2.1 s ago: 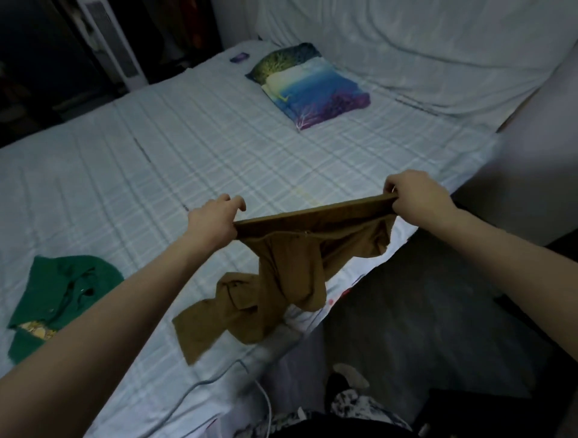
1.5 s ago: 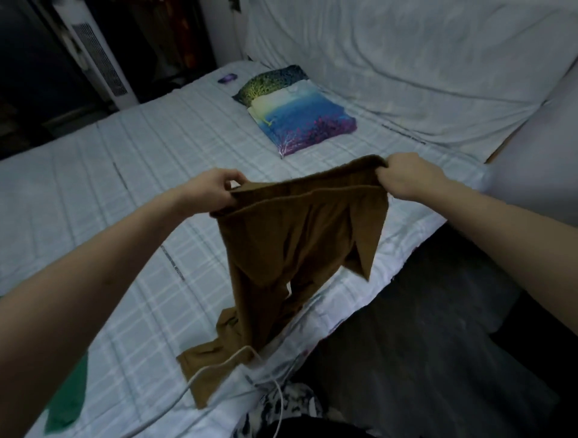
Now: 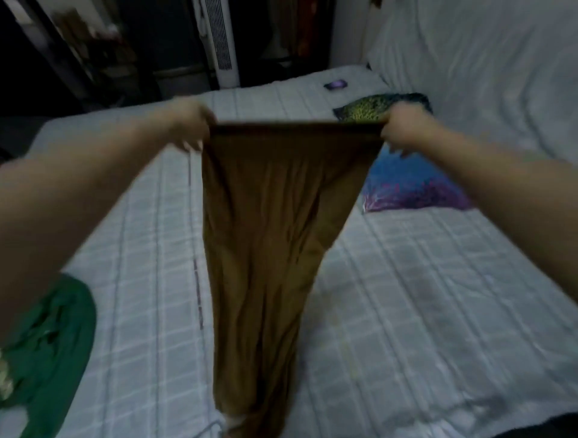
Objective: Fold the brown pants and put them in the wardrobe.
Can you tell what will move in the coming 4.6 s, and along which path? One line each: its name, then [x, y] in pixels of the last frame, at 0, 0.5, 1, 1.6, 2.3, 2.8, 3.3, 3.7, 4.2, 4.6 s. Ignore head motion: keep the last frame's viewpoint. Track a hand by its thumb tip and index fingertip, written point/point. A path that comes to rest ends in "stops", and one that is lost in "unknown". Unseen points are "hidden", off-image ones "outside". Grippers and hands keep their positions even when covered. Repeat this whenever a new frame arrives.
brown pants: [266, 253] [302, 77] [306, 286] [303, 308] [301, 311] [303, 314] [346, 310] [348, 303] [331, 299] [323, 276]
left hand: [208, 148]/[216, 144] [210, 44]/[220, 19] [253, 387]/[279, 351] outside/[288, 430] [233, 397]/[233, 393] [252, 349]/[249, 337] [340, 316]/[329, 293] [362, 333]/[359, 314] [277, 305]/[283, 303] [244, 269]/[248, 265]
right hand: [393, 137]/[390, 144] [455, 62]/[452, 45] [380, 373]/[379, 356] outside/[360, 402] [304, 436]/[299, 411] outside/[274, 430] [368, 419]/[365, 411] [377, 432]/[372, 408] [341, 379]/[340, 371] [297, 289]/[293, 287]

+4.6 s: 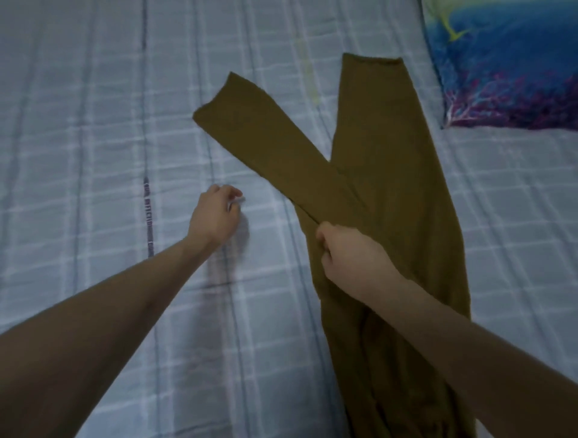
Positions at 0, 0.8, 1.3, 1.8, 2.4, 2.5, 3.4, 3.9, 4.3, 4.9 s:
brown pants: [384, 230] [350, 186] [375, 177] [377, 191] [393, 201] [395, 210] [405, 263] [406, 281] [428, 300] [410, 287]
left hand: [231, 203]/[238, 195] [242, 106]/[234, 111] [364, 47]/[365, 52] [374, 55]/[367, 42] [377, 161]/[381, 147] [381, 187]/[386, 171] [422, 420]/[450, 382] outside outside outside
right hand: [328, 250]/[321, 245] [283, 76]/[278, 83] [391, 54]/[381, 60] [416, 58]/[417, 71] [406, 173]/[428, 177] [408, 195]/[429, 197] [445, 352]/[439, 318] outside outside outside

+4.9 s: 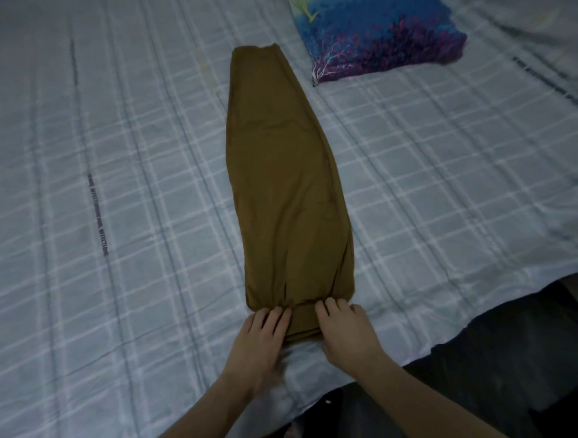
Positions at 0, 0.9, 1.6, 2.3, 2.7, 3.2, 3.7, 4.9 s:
brown pants: [287, 194] [302, 336] [274, 198] [282, 182] [283, 179] [277, 162] [272, 181] [279, 202]
left hand: [280, 375]/[284, 321] outside [235, 138]/[244, 139] [246, 117]/[247, 112] [255, 128]/[256, 117] [254, 94]/[254, 84] [243, 165]/[251, 145] [266, 185]/[269, 176]
right hand: [333, 368]/[330, 328] outside/[402, 429] [306, 135]/[303, 125] [290, 112]/[285, 106] [278, 128]/[277, 117] [280, 95]/[281, 84] [297, 160]/[288, 145] [281, 187]/[283, 166]

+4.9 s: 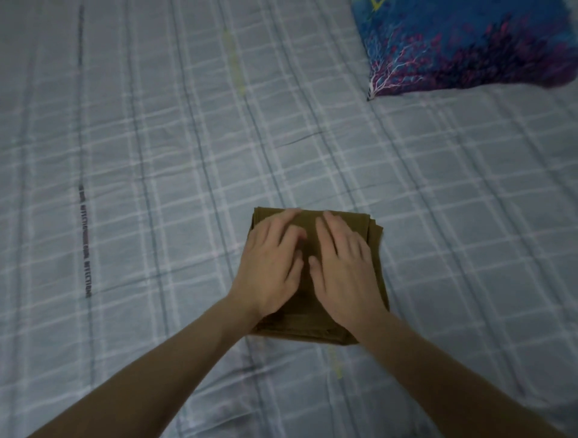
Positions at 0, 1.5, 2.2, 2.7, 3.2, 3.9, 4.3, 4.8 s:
brown pants: [312, 275] [311, 281] [258, 344] hidden hidden hidden hidden hidden
left hand: [297, 252]/[302, 238] [289, 240]/[293, 223] [162, 326]/[178, 307] unknown
right hand: [316, 255]/[322, 222] [334, 237]/[332, 226] [321, 288]/[304, 269] unknown

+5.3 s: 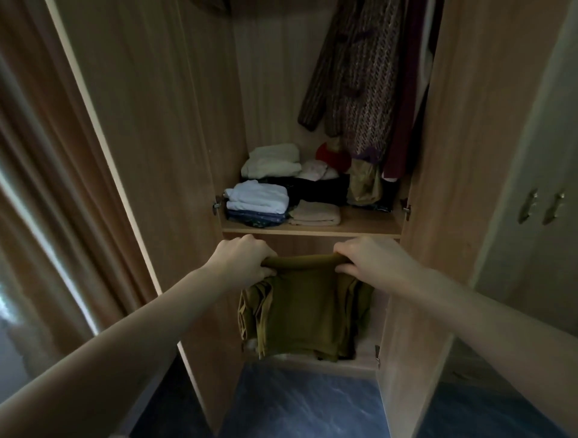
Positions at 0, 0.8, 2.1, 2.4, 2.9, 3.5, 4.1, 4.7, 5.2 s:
brown pants: [305, 307] [305, 226] [314, 212] stops
left hand: [277, 267]/[280, 266] [291, 211]/[288, 209] [305, 199]/[300, 200] [308, 195]/[299, 195] [315, 209]/[316, 207] [316, 202]/[317, 199] [321, 201]/[319, 193] [320, 214]/[320, 201] [317, 229]/[322, 215]
right hand: [334, 267]/[337, 262] [320, 205]/[324, 203] [326, 193]/[329, 189] [327, 195]/[333, 190] [316, 194]/[324, 196] [319, 204]/[327, 200] [326, 199]/[333, 193] [332, 212]/[338, 204] [331, 235]/[343, 223]

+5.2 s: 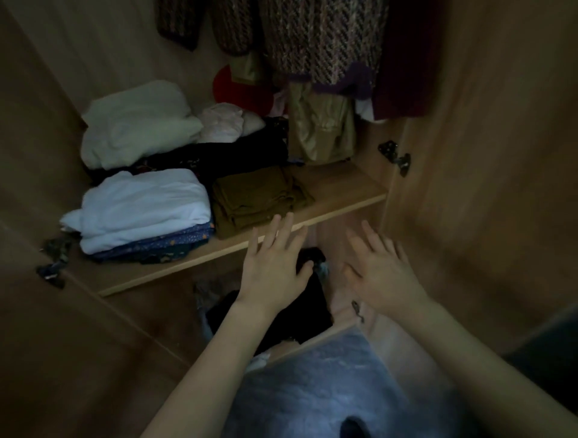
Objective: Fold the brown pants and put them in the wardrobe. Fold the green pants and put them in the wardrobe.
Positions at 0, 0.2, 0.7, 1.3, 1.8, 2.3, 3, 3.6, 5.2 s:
left hand: [312, 259]/[306, 224] [342, 301]/[341, 261] outside/[531, 402] unknown
right hand: [342, 261]/[349, 228] [373, 308]/[386, 268] outside/[559, 431] unknown

